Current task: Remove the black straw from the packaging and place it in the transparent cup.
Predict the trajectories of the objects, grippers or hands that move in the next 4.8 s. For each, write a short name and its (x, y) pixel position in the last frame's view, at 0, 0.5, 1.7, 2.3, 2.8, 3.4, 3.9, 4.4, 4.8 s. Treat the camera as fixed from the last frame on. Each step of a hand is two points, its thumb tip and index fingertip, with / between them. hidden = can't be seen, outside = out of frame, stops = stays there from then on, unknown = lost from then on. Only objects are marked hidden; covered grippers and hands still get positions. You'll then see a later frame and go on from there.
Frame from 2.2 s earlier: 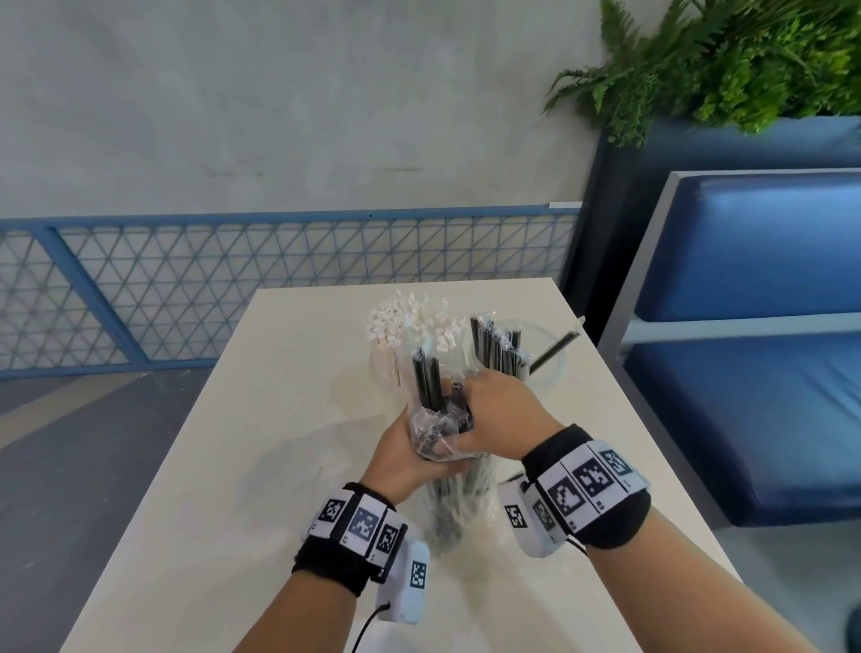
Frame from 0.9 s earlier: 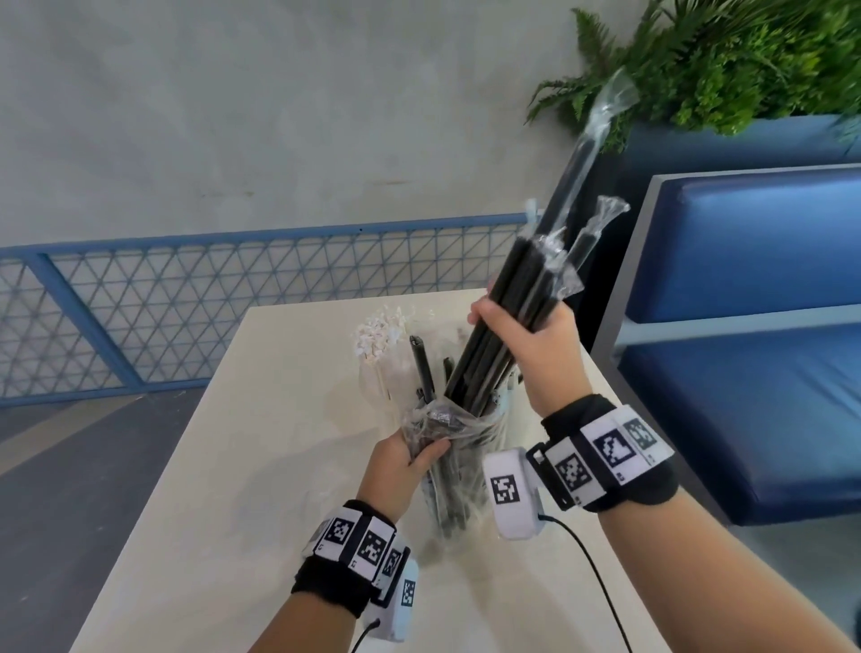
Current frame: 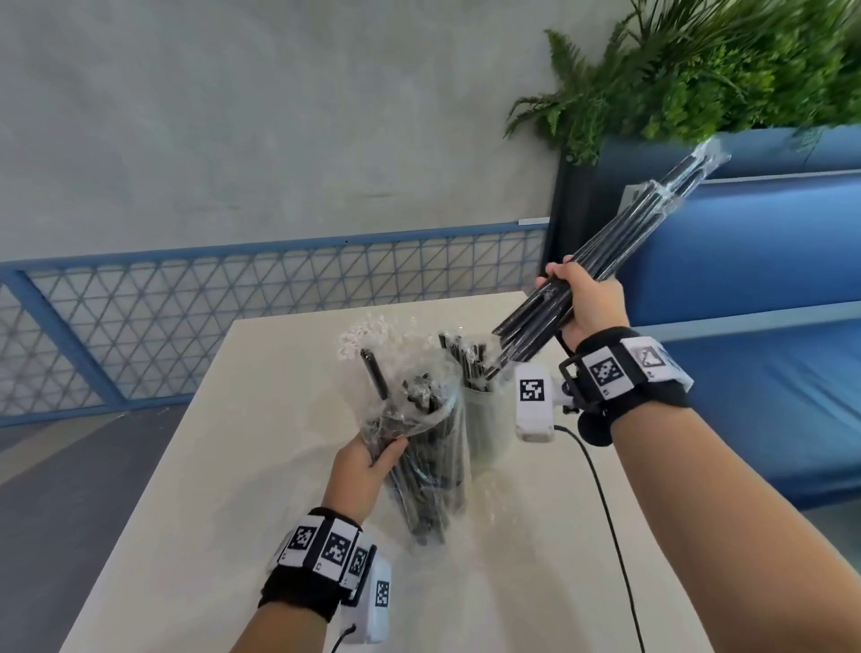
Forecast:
clear plastic straw bag: (420, 451) (429, 450) (429, 456) (419, 459) (421, 469) (425, 459) (428, 461) (426, 455) (418, 446)
small bunch of wrapped black straws: (605, 253) (528, 284) (485, 367) (485, 367) (485, 367) hidden hidden hidden hidden
thick bunch of wrapped black straws: (430, 438) (440, 436) (440, 436) (429, 432) (432, 439) (448, 402) (458, 396) (505, 325) (547, 320)
left hand: (401, 436)/(397, 434) (412, 432)/(409, 421) (448, 455)/(412, 403) (432, 467)/(416, 428) (442, 475)/(420, 425) (438, 462)/(426, 427) (441, 456)/(432, 429) (434, 455)/(422, 419) (421, 448)/(409, 422)
right hand: (550, 272)/(562, 268) (485, 319)/(503, 311) (456, 421)/(470, 366) (419, 437)/(428, 372) (412, 448)/(420, 403) (431, 377)/(439, 349) (432, 442)/(433, 384) (471, 329)/(478, 321) (533, 289)/(528, 292)

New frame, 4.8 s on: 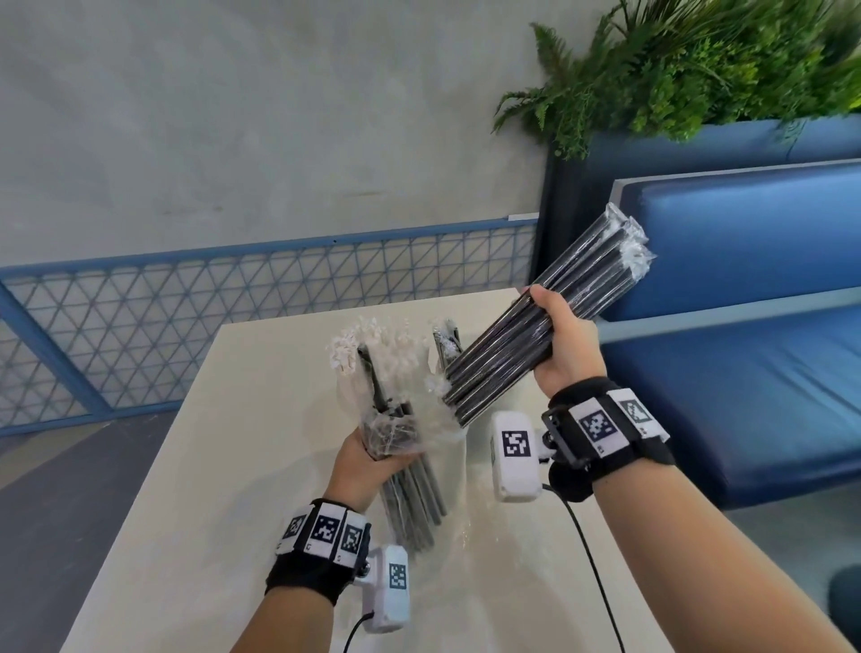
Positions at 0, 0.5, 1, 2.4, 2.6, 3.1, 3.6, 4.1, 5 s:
clear plastic straw bag: (414, 451) (412, 452) (419, 446) (418, 449) (418, 447) (409, 461) (413, 462) (423, 466) (440, 460)
thick bunch of wrapped black straws: (545, 320) (552, 281) (494, 326) hidden (490, 355) stops
bunch of wrapped black straws: (404, 471) (399, 473) (401, 468) (403, 469) (402, 468) (409, 467) (418, 469) (432, 465) (451, 459)
left hand: (418, 453)/(405, 427) (409, 452)/(395, 426) (419, 452)/(399, 421) (418, 452)/(402, 423) (422, 456)/(404, 425) (436, 472)/(417, 434) (447, 502)/(416, 409) (405, 426)/(406, 436) (458, 435)/(435, 394)
right hand: (529, 289)/(524, 292) (520, 274)/(542, 266) (466, 312)/(525, 268) (420, 319)/(410, 289) (452, 343)/(437, 337) (410, 452)/(411, 413) (395, 461)/(414, 449) (399, 437)/(415, 430) (438, 434)/(425, 415)

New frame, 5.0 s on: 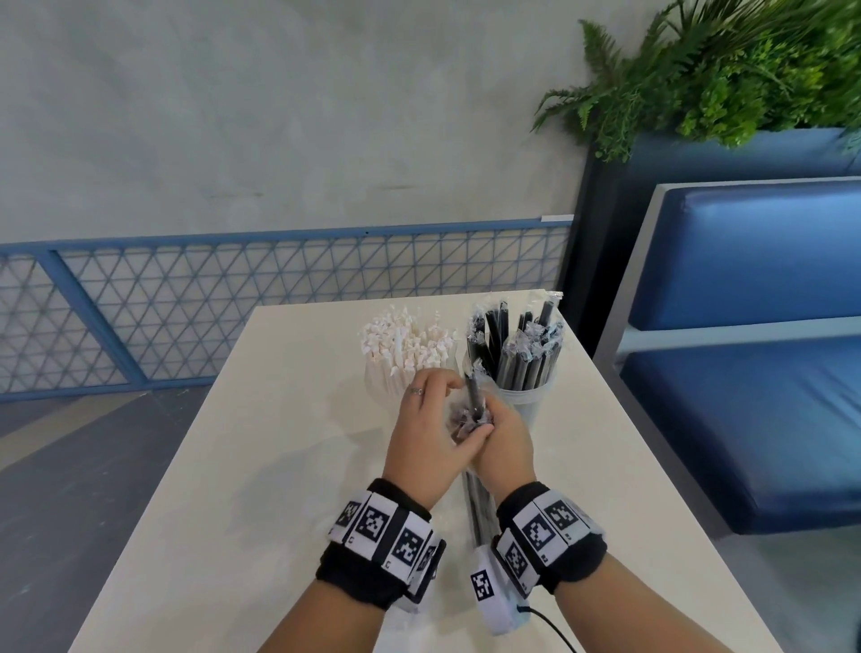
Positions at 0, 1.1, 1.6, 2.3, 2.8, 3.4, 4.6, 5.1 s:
clear plastic straw bag: (464, 451) (455, 449) (456, 449) (467, 445) (480, 463) (470, 450) (439, 435) (431, 420)
bunch of wrapped black straws: (475, 451) (483, 443) (485, 444) (501, 452) (489, 444) (477, 402) (596, 272) (584, 275)
left hand: (484, 427)/(464, 386) (452, 413)/(441, 395) (438, 384)/(433, 393) (400, 383)/(398, 392) (353, 392)/(412, 375) (458, 460)/(445, 447) (395, 440)/(417, 449) (390, 431)/(416, 440)
right hand: (463, 425)/(452, 406) (454, 427)/(458, 411) (461, 426)/(459, 419) (465, 445)/(468, 426) (460, 418)/(463, 402) (456, 368)/(459, 353) (629, 199)/(651, 190) (596, 196)/(620, 181)

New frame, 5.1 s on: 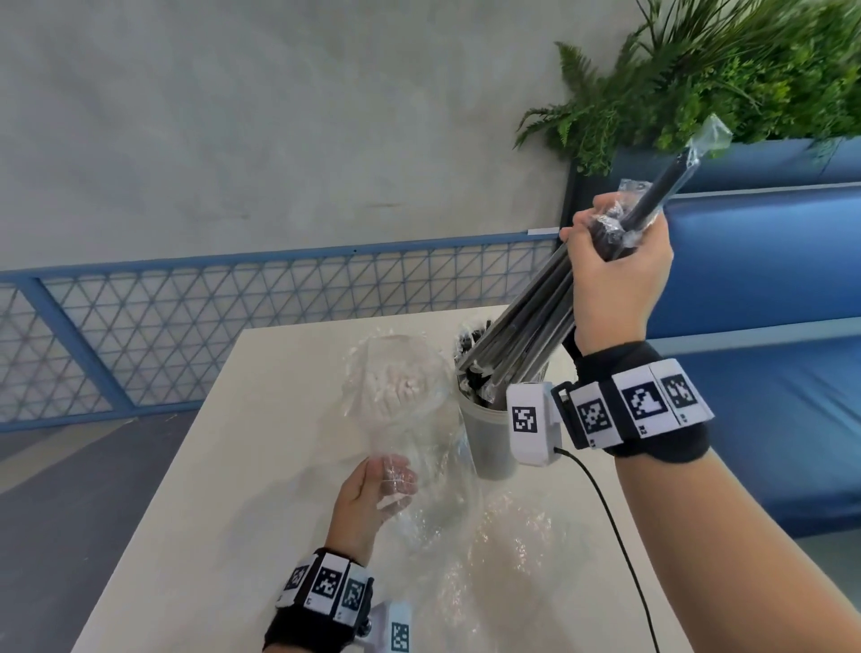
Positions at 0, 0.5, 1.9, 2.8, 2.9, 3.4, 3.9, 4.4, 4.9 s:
clear plastic straw bag: (420, 444) (426, 446) (419, 478) (417, 546) (422, 544) (429, 533) (448, 567) (479, 560) (479, 560)
bunch of wrapped black straws: (565, 296) (519, 315) (516, 371) (516, 371) (516, 371) hidden hidden hidden hidden
left hand: (378, 458)/(405, 466) (385, 457)/(410, 462) (383, 480)/(421, 484) (381, 622)/(396, 562) (422, 594)/(414, 579) (320, 469)/(321, 494) (334, 496)/(342, 519) (470, 600)/(431, 526) (446, 642)/(402, 518)
right hand: (572, 219)/(595, 203) (510, 264)/(515, 240) (483, 484)/(492, 458) (491, 529)/(486, 533) (488, 527)/(485, 531) (516, 500)/(512, 506) (455, 573)/(474, 523) (465, 609)/(471, 542) outside/(496, 554)

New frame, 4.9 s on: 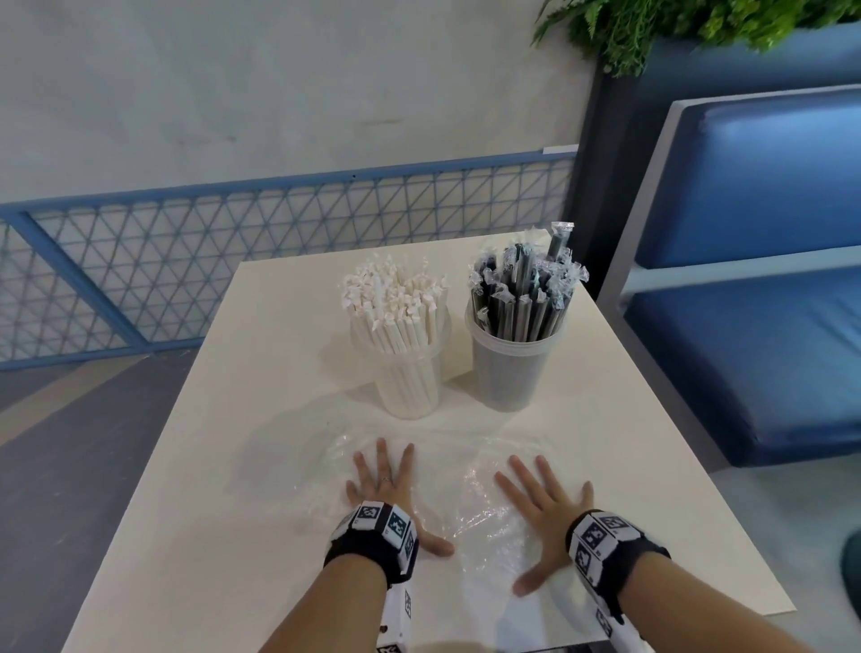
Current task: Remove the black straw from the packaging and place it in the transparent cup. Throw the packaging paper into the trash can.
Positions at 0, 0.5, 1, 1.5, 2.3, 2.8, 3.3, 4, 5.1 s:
clear plastic straw bag: (451, 485) (451, 485) (451, 485) (451, 485) (451, 485) (451, 485) (451, 485) (325, 486) (368, 535)
clear plastic bag: (466, 536) (466, 536) (466, 536) (466, 536) (466, 536) (466, 536) (466, 536) (466, 536) (350, 554)
left hand: (449, 554)/(407, 445) (499, 389)/(455, 337) (515, 335)/(479, 273) (531, 296)/(477, 218) (523, 311)/(496, 268) (511, 326)/(486, 280) (440, 491)/(424, 425) (304, 487)/(231, 498) (304, 479)/(328, 465)
right hand: (520, 601)/(499, 478) (497, 443)/(515, 408) (515, 327)/(563, 240) (514, 266)/(551, 196) (523, 308)/(539, 249) (538, 293)/(555, 265) (441, 450)/(445, 401) (377, 440)/(374, 451) (413, 441)/(393, 449)

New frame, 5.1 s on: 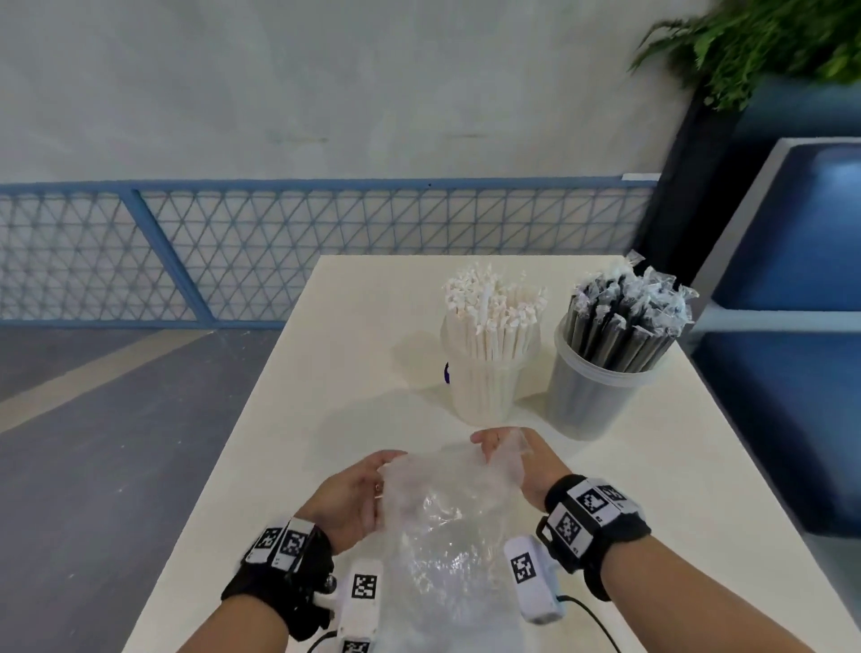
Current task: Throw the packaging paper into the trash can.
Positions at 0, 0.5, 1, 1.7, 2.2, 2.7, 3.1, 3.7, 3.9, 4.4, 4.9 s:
clear plastic straw bag: (451, 532) (598, 510) hidden hidden hidden hidden hidden hidden hidden hidden hidden
transparent cup of black straws: (605, 364) (605, 364) (605, 364) (605, 364) (605, 364) (605, 364) (605, 364) (605, 364) (605, 364) (582, 327) (520, 254)
transparent cup of white straws: (488, 347) (488, 347) (488, 347) (488, 347) (488, 347) (488, 347) (488, 347) (488, 347) (488, 347) (486, 326) (439, 238)
clear plastic bag: (451, 545) (579, 529) hidden hidden hidden hidden hidden hidden hidden hidden hidden
left hand: (388, 468)/(412, 458) (540, 470)/(540, 459) unknown
right hand: (491, 449)/(476, 453) (696, 474)/(661, 470) unknown

